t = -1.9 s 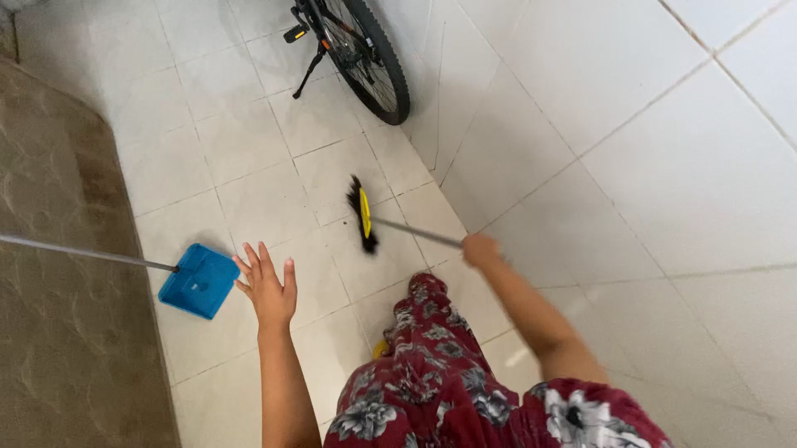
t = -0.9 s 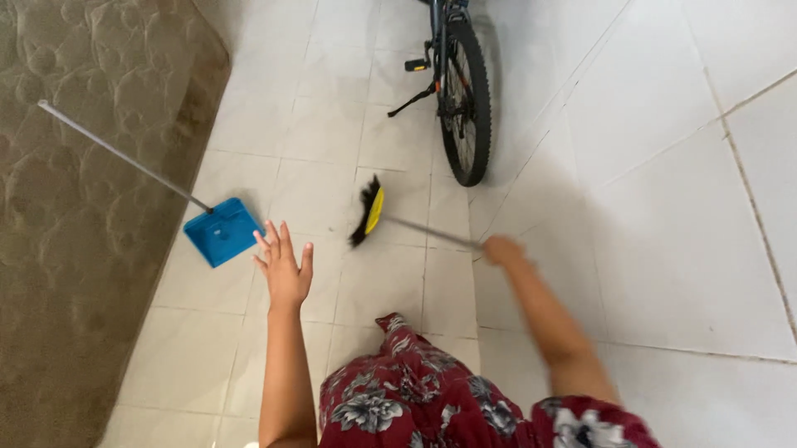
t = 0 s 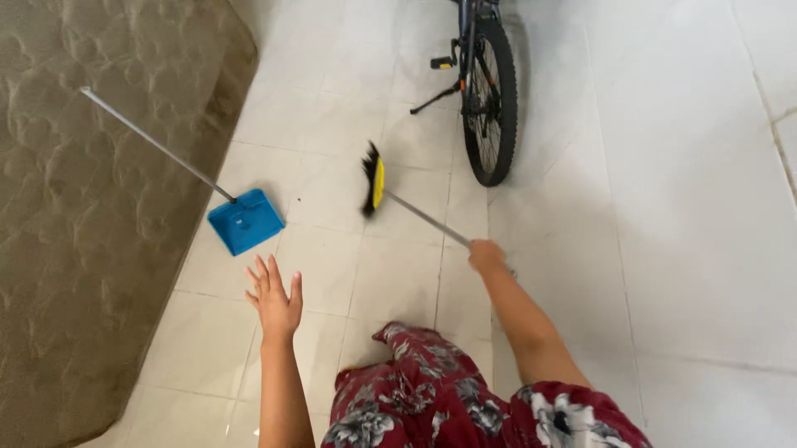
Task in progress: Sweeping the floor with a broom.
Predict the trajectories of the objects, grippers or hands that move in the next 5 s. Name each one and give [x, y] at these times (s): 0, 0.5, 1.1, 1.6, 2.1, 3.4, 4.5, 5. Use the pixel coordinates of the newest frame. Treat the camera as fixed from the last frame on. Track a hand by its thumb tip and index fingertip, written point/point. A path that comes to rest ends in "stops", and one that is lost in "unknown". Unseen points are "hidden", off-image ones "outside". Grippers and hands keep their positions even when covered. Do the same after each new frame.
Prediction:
yellow broom with black bristles and grey handle: [426, 218] [528, 257] [404, 267] [524, 411] [441, 329] [320, 353] [256, 299] [302, 232]
left hand: [299, 275]/[270, 254] [298, 268]/[272, 244] [297, 270]/[276, 242] [300, 276]/[284, 246] [272, 285]/[246, 263] [217, 379]/[174, 399] [123, 375]/[85, 393] [103, 371]/[62, 386]
right hand: [477, 250]/[476, 248] [567, 288]/[572, 289] [443, 319]/[442, 316] outside [479, 378]/[484, 376] [346, 308]/[344, 313] [298, 237]/[291, 245] [340, 202]/[338, 202]

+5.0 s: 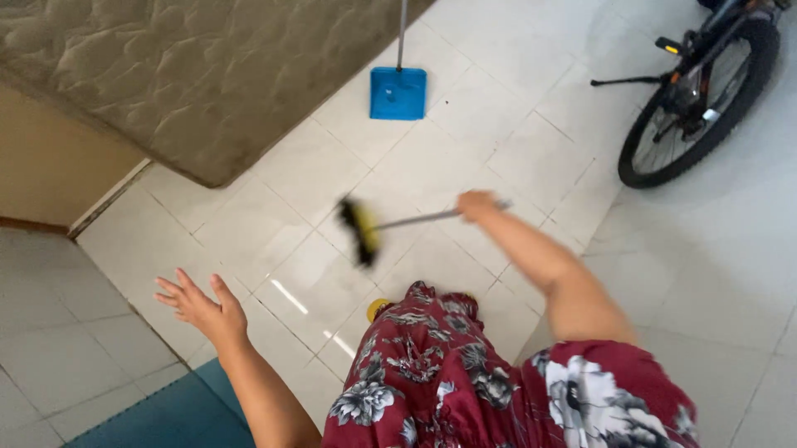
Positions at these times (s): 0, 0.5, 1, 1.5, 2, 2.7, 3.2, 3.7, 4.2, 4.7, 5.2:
yellow broom with black bristles and grey handle: [415, 220] [458, 193] [329, 243] [463, 188] [513, 260] [549, 317] [540, 222] [664, 293] [535, 230] [598, 251] [586, 254]
left hand: [213, 275]/[176, 268] [243, 245]/[211, 232] [250, 245]/[217, 231] [274, 241]/[242, 229] [398, 154]/[382, 123] [448, 136]/[441, 104] [452, 129]/[444, 98] [462, 123]/[450, 94] [475, 127]/[467, 96] [482, 134]/[476, 100] [484, 132]/[474, 102]
right hand: [467, 216]/[465, 213] [512, 210]/[508, 210] [380, 240]/[375, 241] [513, 201]/[519, 201] [571, 326]/[578, 330] [553, 354]/[553, 358] [566, 287]/[566, 283] [671, 329]/[672, 333] [553, 263]/[555, 264] [648, 310]/[644, 304] [601, 292]/[599, 292]

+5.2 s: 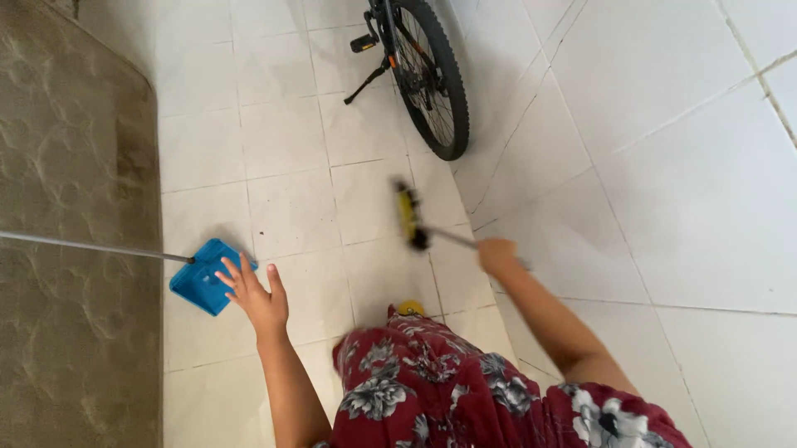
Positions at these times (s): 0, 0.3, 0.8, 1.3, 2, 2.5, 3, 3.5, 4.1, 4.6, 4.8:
yellow broom with black bristles and grey handle: [450, 236] [374, 253] [450, 169] [394, 227] [344, 181] [283, 116] [247, 57] [217, 10] outside outside outside
left hand: [273, 266]/[242, 253] [274, 259]/[244, 247] [263, 254]/[229, 241] [273, 236]/[237, 224] [252, 193]/[210, 183] [218, 149]/[177, 141] [150, 74]/[107, 68] [95, 16]/[48, 7] outside outside outside
right hand: [485, 252]/[485, 252] [430, 263]/[429, 261] [501, 191]/[497, 190] [440, 240]/[440, 236] [424, 213]/[422, 209] [365, 160]/[364, 156] [315, 101]/[321, 105] [259, 53]/[268, 52] [246, 20]/[250, 21] [251, 19]/[259, 20] [228, 8]/[233, 7]

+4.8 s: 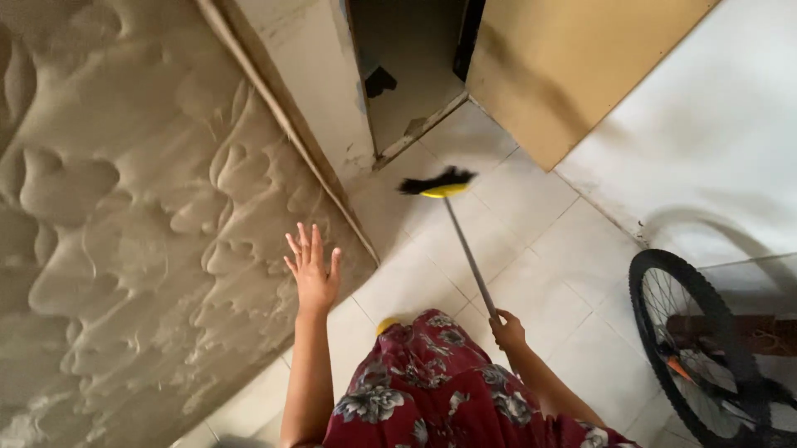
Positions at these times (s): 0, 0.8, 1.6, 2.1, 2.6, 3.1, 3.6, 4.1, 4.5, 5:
yellow broom with black bristles and grey handle: [466, 249] [384, 227] [373, 222] [414, 258] [459, 295] [400, 244] [532, 341] [466, 256] [401, 210] [462, 255]
left hand: [339, 250]/[315, 224] [348, 180]/[330, 156] [345, 166]/[334, 144] [361, 166]/[358, 145] [365, 157]/[365, 136] [381, 161]/[376, 141] [406, 167]/[401, 145] [438, 143]/[433, 123] [442, 116]/[435, 102] [469, 117]/[470, 103]
right hand: [488, 318]/[493, 309] [436, 257]/[437, 256] [413, 263]/[409, 258] [449, 304]/[449, 300] [496, 357]/[491, 349] [430, 285]/[425, 278] [558, 390]/[557, 386] [505, 307]/[498, 304] [420, 242]/[419, 239] [482, 306]/[479, 299]

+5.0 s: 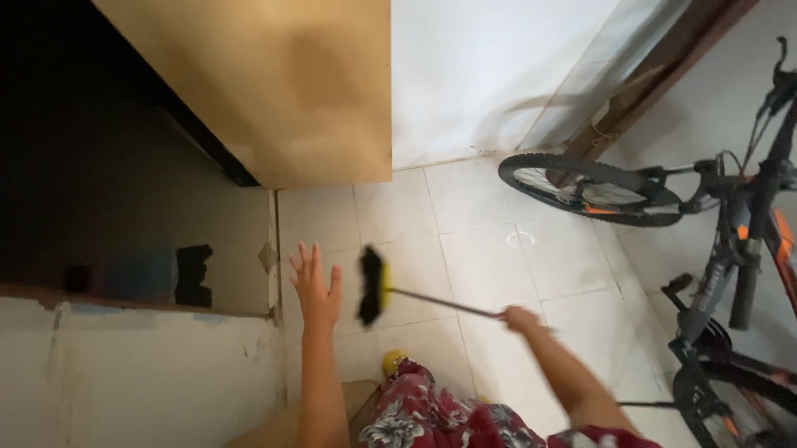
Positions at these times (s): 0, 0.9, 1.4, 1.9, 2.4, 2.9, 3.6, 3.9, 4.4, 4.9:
yellow broom with black bristles and grey handle: [442, 302] [397, 256] [354, 279] [497, 278] [450, 266] [388, 264] [492, 250] [420, 244] [399, 238] [492, 235]
left hand: [339, 265]/[316, 243] [305, 278]/[281, 261] [280, 255]/[254, 242] [302, 209]/[282, 189] [335, 191]/[318, 167] [359, 186]/[347, 163] [367, 192]/[354, 170] [364, 204]/[350, 183] [342, 206]/[330, 185] [353, 186]/[342, 161]
right hand: [507, 325]/[497, 319] [455, 259]/[449, 257] [403, 280]/[395, 277] [497, 292]/[495, 290] [504, 309]/[507, 308] [430, 284]/[425, 283] [543, 289]/[530, 281] [470, 270]/[465, 266] [440, 254]/[441, 252] [522, 269]/[524, 270]

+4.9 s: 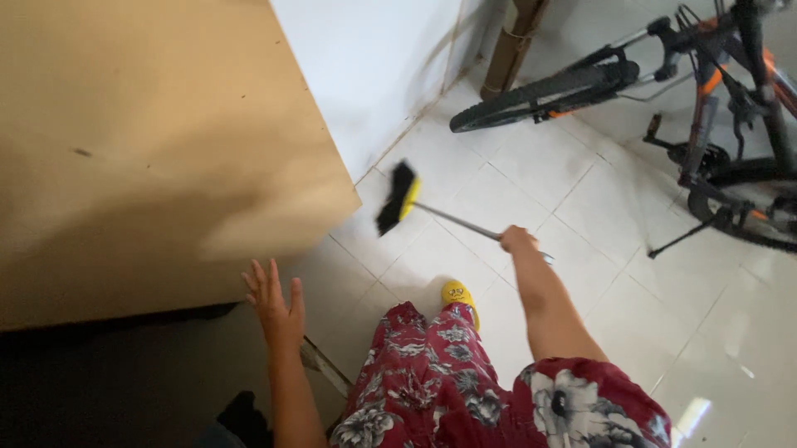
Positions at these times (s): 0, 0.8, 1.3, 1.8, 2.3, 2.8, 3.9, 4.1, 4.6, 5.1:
yellow broom with black bristles and grey handle: [458, 221] [410, 280] [470, 273] [526, 251] [357, 284] [507, 246] [419, 182] [449, 191] [554, 224] [461, 163]
left hand: [297, 279]/[270, 257] [317, 267]/[296, 245] [313, 282]/[291, 260] [299, 280]/[276, 261] [303, 267]/[278, 249] [325, 247]/[301, 230] [339, 183]/[327, 155] [342, 170]/[333, 144] [352, 145]/[346, 119] [368, 135]/[364, 112]
right hand: [503, 240]/[505, 238] [478, 289]/[466, 283] [527, 296]/[526, 293] [580, 278]/[578, 272] [389, 280]/[400, 280] [546, 249]/[542, 248] [451, 218]/[449, 212] [490, 228]/[486, 221] [579, 263]/[585, 265] [509, 203]/[503, 196]

